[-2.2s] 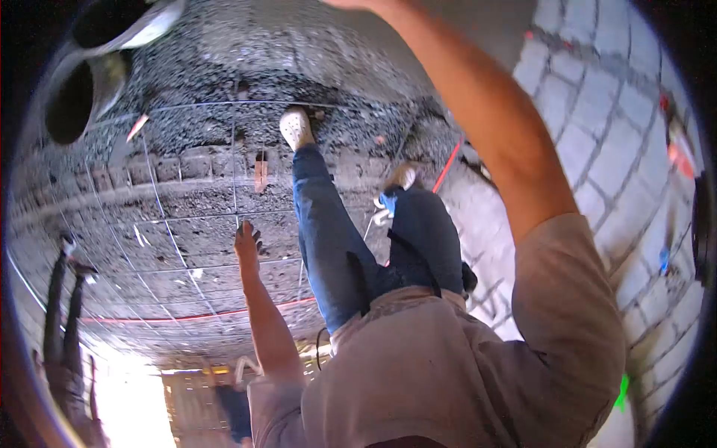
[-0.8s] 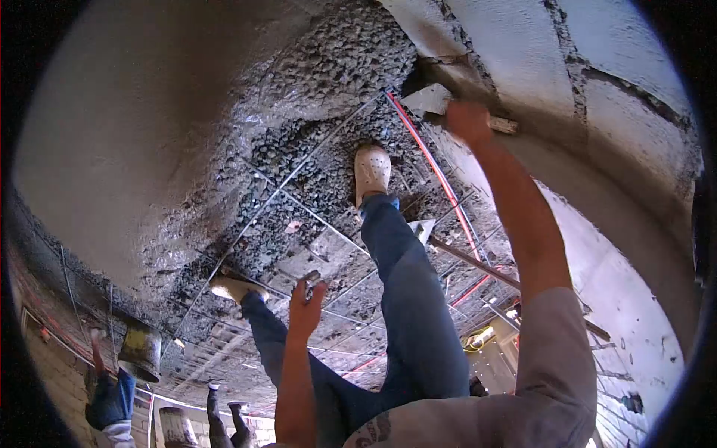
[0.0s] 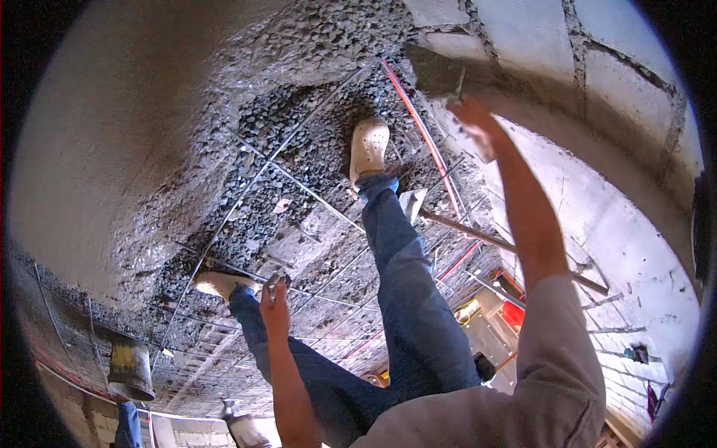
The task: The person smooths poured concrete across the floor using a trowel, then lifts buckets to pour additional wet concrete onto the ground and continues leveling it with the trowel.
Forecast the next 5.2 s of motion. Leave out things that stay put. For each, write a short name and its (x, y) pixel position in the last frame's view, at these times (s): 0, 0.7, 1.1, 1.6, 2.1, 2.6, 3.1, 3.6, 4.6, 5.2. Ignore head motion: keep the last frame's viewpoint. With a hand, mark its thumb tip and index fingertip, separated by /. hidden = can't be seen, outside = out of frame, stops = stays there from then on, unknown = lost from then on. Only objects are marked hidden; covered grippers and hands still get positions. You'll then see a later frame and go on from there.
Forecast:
pointed steel trowel with wooden handle: (448, 85) (376, 107) (380, 99) (374, 85) (340, 77) (338, 62) (325, 71) (391, 37) outside outside
left hand: (280, 284)/(276, 278) (271, 271)/(264, 269) (291, 273)/(280, 275) (277, 260)/(265, 260) (263, 250)/(262, 245) (255, 248)/(250, 243) (255, 243)/(252, 240) (269, 231)/(261, 230) (274, 223)/(268, 225) (269, 227)/(265, 225)
right hand: (446, 108)/(449, 105) (379, 117)/(368, 127) (378, 108)/(368, 111) (371, 97)/(364, 104) (343, 79)/(334, 92) (339, 67)/(329, 82) (331, 85)/(328, 99) (388, 69)/(394, 62) (362, 12)/(376, 20) (348, 24)/(353, 15)

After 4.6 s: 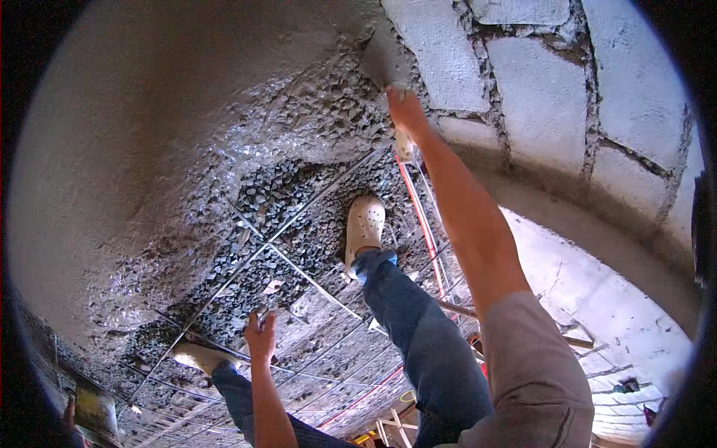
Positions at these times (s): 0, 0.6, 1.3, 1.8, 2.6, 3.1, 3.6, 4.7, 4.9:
pointed steel trowel with wooden handle: (388, 74) (371, 66) (380, 63) (365, 39) (384, 120) (392, 99) (386, 88) (392, 81) (381, 70)
right hand: (387, 89)/(397, 98) (373, 100)/(377, 90) (383, 87)/(386, 77) (363, 54)/(366, 50) (379, 131)/(373, 138) (398, 113)/(389, 119) (386, 107)/(390, 111) (397, 119)/(400, 103) (386, 95)/(392, 79)

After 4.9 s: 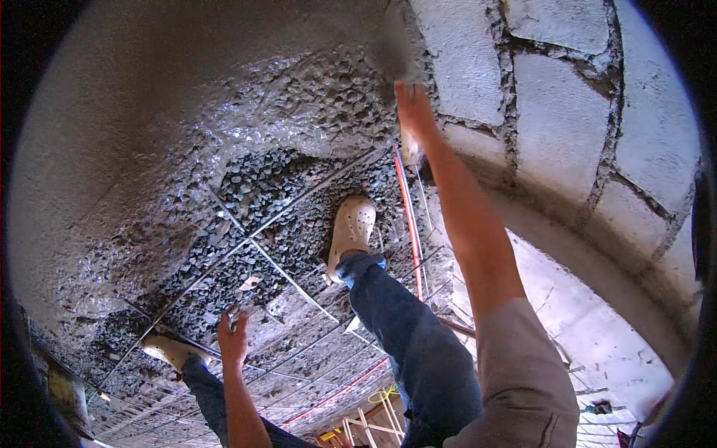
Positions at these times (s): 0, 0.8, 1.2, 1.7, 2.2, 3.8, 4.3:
pointed steel trowel with wooden handle: (395, 65) (390, 48) (396, 31) (415, 125) (365, 46) (317, 58) (404, 105)
right hand: (397, 92)/(405, 76) (394, 69)/(407, 74) (398, 45)/(403, 49) (419, 149)/(425, 157) (369, 63)/(374, 68) (317, 95)/(324, 86) (399, 144)/(408, 134)

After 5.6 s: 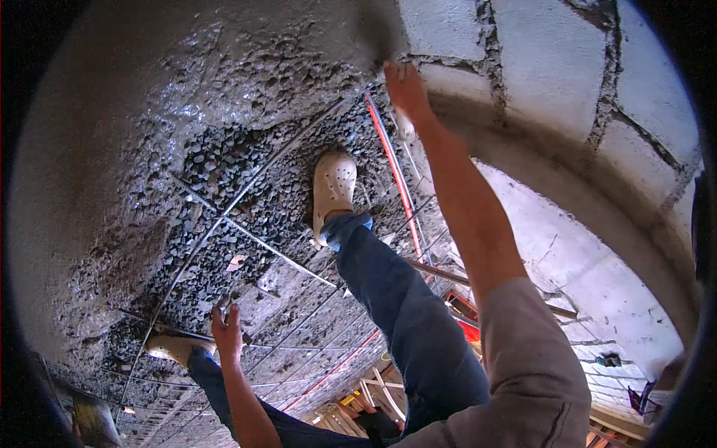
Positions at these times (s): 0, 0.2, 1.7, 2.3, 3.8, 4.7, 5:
pointed steel trowel with wooden handle: (382, 47) (393, 78) (374, 73) (327, 16) (379, 88) (180, 115) (125, 179)
left hand: (233, 307)/(226, 300) (234, 306)/(223, 301) (226, 311)/(219, 303) (209, 322)/(202, 314) (217, 316)/(211, 308) (206, 322)/(201, 315) (187, 341)/(185, 329)
right hand: (385, 73)/(396, 69) (395, 103)/(406, 101) (366, 104)/(376, 98) (326, 50)/(332, 36) (361, 109)/(374, 98) (205, 149)/(226, 140) (142, 232)/(160, 219)

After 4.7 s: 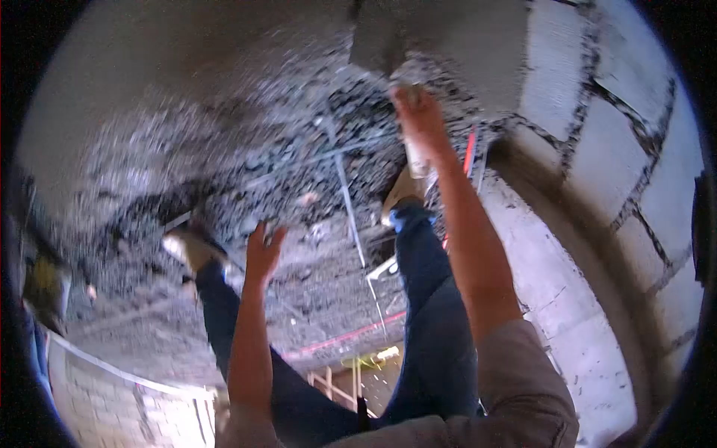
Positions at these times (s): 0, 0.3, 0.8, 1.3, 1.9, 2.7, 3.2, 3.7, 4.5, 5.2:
pointed steel trowel with wooden handle: (385, 58) (353, 78) (104, 329) hidden outside outside outside outside (417, 418) (436, 357)
left hand: (284, 227)/(273, 222) (258, 235)/(251, 226) (123, 375)/(125, 364) (163, 419)/(170, 411) outside outside/(307, 441) (254, 434)/(258, 424) (226, 441)/(227, 433) outside outside/(282, 447)
right hand: (396, 94)/(403, 98) (359, 110)/(361, 113) (211, 348)/(250, 283) outside outside outside outside (418, 429)/(425, 423) (410, 406)/(418, 399) (428, 353)/(430, 346)

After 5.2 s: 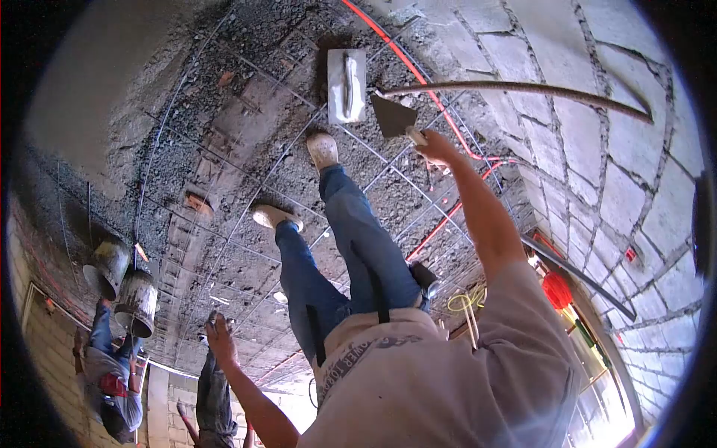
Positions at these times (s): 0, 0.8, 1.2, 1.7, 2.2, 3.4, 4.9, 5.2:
pointed steel trowel with wooden handle: (400, 121) (360, 43) (347, 69) (347, 69) (347, 69) (347, 69) hidden hidden
left hand: (220, 316)/(219, 317) (254, 293)/(248, 296) (255, 256)/(247, 254) (241, 255)/(242, 254) (218, 174)/(222, 168) (237, 281)/(240, 279) (241, 340)/(244, 334) (256, 339)/(261, 334)
right hand: (420, 146)/(421, 138) (391, 62)/(393, 52) (286, 133)/(288, 128) (228, 157)/(231, 156) (233, 163)/(237, 161) (342, 177)/(342, 158) (147, 339)/(139, 314) (139, 338)/(128, 315)

